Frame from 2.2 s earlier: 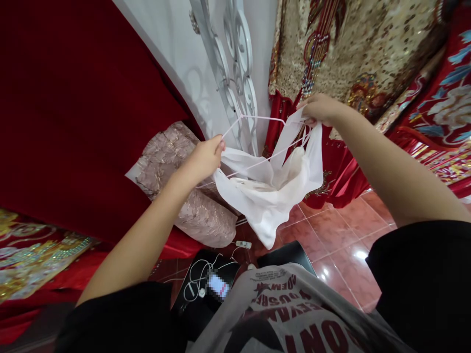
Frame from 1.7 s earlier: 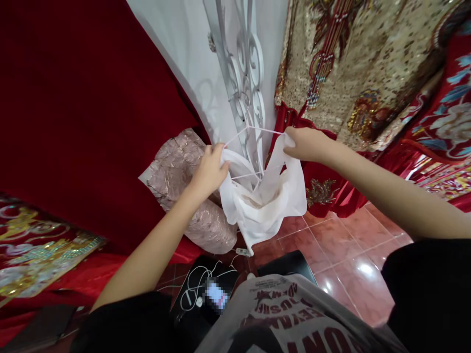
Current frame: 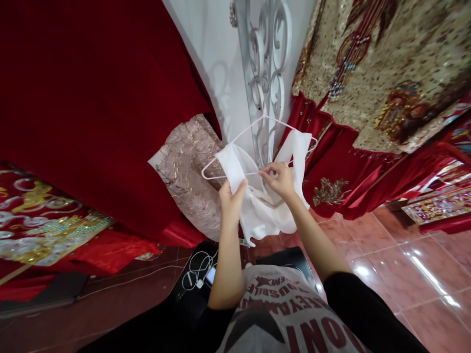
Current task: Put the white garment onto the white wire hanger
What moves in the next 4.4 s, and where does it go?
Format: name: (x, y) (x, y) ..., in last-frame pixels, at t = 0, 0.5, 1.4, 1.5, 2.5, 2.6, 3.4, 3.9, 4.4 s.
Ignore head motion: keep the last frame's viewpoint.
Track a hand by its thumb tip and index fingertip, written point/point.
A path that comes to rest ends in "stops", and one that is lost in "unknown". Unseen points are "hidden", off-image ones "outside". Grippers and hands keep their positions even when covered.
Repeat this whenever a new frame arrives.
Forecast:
white sheer garment: (262, 206) (251, 205) (260, 204) (260, 203) (264, 199) (264, 199) (266, 203) (265, 203) (269, 206)
white wire hanger: (262, 149) (263, 149) (254, 149) (255, 150) (255, 149) (254, 148) (256, 148) (256, 148) (274, 144)
left hand: (246, 180)/(242, 178) (194, 166)/(192, 172) (197, 168)/(211, 180) (197, 167)/(211, 180) (193, 165)/(209, 177) (194, 164)/(209, 177) (194, 164)/(209, 178) (196, 165)/(210, 179) (206, 166)/(217, 178)
right hand: (256, 169)/(261, 176) (259, 170)/(265, 176) (290, 148)/(292, 147) (292, 147)/(291, 150) (308, 123)/(313, 126) (308, 122)/(315, 125) (303, 137)/(307, 136) (301, 135)/(309, 136) (314, 154)/(327, 157)

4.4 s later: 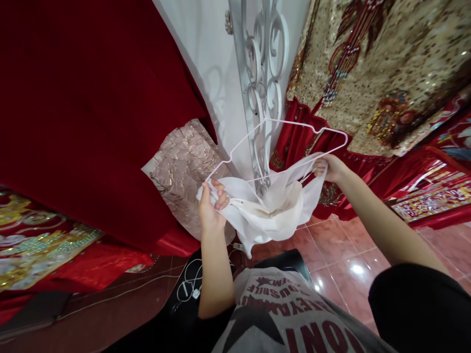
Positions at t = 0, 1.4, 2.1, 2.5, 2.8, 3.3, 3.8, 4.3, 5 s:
white sheer garment: (269, 211) (251, 220) (261, 213) (260, 208) (257, 208) (258, 210) (273, 207) (284, 196) (270, 196)
left hand: (203, 173)/(215, 184) (228, 166)/(228, 164) (237, 171)/(240, 170) (217, 170)/(223, 172) (214, 175)/(223, 172) (238, 152)/(237, 160) (233, 160)/(235, 158) (231, 162)/(232, 159) (221, 163)/(224, 155)
right hand: (310, 157)/(323, 160) (270, 167)/(276, 179) (273, 167)/(280, 176) (271, 167)/(282, 179) (269, 167)/(281, 179) (269, 168)/(276, 177) (313, 157)/(315, 158) (319, 127)/(321, 122) (297, 125)/(299, 129)

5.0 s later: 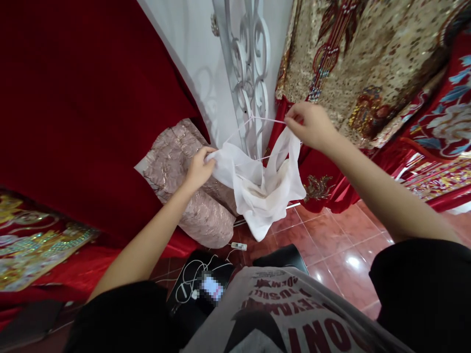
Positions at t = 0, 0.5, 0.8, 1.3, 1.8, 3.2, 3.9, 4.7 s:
white sheer garment: (261, 191) (256, 199) (256, 201) (251, 206) (246, 211) (245, 205) (261, 202) (246, 205)
white wire hanger: (256, 140) (256, 144) (256, 144) (252, 148) (244, 150) (238, 151) (250, 146) (260, 147)
left hand: (213, 162)/(216, 153) (234, 186)/(234, 182) (243, 183)/(240, 178) (225, 180)/(223, 178) (184, 169)/(201, 174) (172, 163)/(192, 182) (179, 160)/(200, 176) (204, 163)/(200, 162)
right hand: (283, 122)/(286, 127) (256, 169)/(251, 170) (256, 170)/(250, 171) (253, 171)/(246, 172) (247, 175)/(241, 176) (286, 134)/(287, 143) (309, 150)/(299, 141) (257, 167)/(260, 169)

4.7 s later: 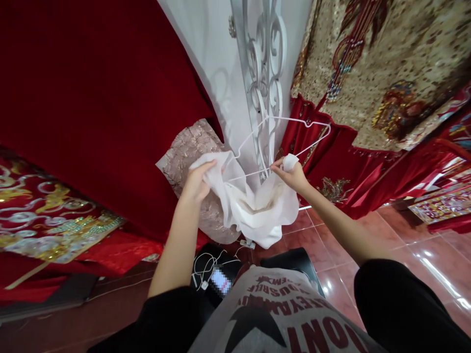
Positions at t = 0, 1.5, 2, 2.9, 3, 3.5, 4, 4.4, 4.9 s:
white sheer garment: (256, 204) (279, 194) (281, 193) (265, 197) (267, 197) (266, 200) (258, 211) (263, 204) (262, 206)
white wire hanger: (272, 146) (271, 141) (269, 141) (265, 144) (264, 146) (262, 148) (254, 152) (254, 148) (257, 149)
left hand: (217, 161)/(213, 160) (238, 156)/(228, 154) (242, 159)/(231, 154) (248, 172)/(243, 169) (249, 172)/(251, 176) (221, 167)/(223, 173) (201, 169)/(212, 172) (212, 172)/(222, 180) (212, 170)/(222, 179)
right hand: (268, 167)/(271, 168) (325, 139)/(327, 140) (298, 125)/(313, 129) (260, 171)/(254, 167) (263, 171)/(257, 171) (260, 170)/(261, 173) (252, 173)/(253, 177) (291, 148)/(302, 138) (306, 126)/(309, 136)

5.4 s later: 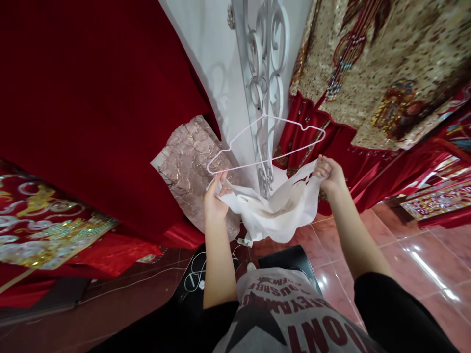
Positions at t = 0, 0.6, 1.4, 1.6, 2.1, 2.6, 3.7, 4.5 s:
white sheer garment: (271, 208) (247, 219) (247, 204) (253, 206) (276, 195) (276, 191) (270, 189) (263, 192)
left hand: (219, 174)/(223, 174) (184, 190)/(191, 184) (234, 146)/(232, 142) (231, 153)/(226, 156) (225, 154)/(221, 156) (225, 155)/(222, 157) (229, 159)/(229, 143) (240, 162)/(239, 163)
right hand: (318, 156)/(321, 159) (279, 162)/(279, 150) (266, 166)/(265, 160) (277, 169)/(273, 162) (320, 133)/(320, 137) (304, 127)/(301, 129) (297, 121)/(303, 121) (257, 175)/(254, 162)

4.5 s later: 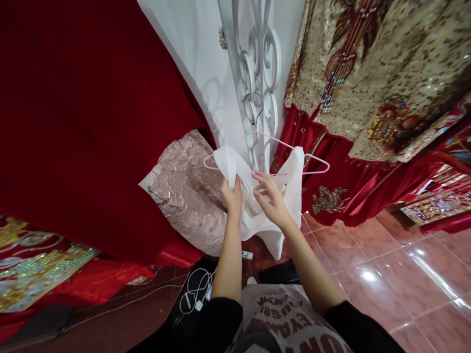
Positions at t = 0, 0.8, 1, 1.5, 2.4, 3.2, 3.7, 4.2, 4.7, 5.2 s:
white sheer garment: (261, 206) (253, 214) (252, 221) (253, 219) (273, 208) (256, 237) (253, 233) (250, 218) (269, 210) (280, 204)
white wire hanger: (265, 156) (258, 158) (255, 161) (253, 161) (267, 156) (279, 154) (272, 155) (270, 156) stops
left hand: (237, 175)/(236, 175) (187, 169)/(192, 172) (187, 181)/(200, 180) (195, 188)/(211, 204) (208, 180)/(218, 196) (216, 208)/(216, 208) (197, 204)/(198, 199) (237, 167)/(231, 168) (232, 165)/(225, 168) (231, 162)/(224, 167)
right hand: (255, 191)/(251, 177) (257, 181)/(256, 184) (255, 182)/(253, 186) (285, 153)/(290, 155) (321, 141)/(334, 150) (279, 192)/(274, 177) (273, 174)/(271, 171) (266, 179)/(265, 175) (307, 160)/(305, 162) (293, 126)/(294, 135)

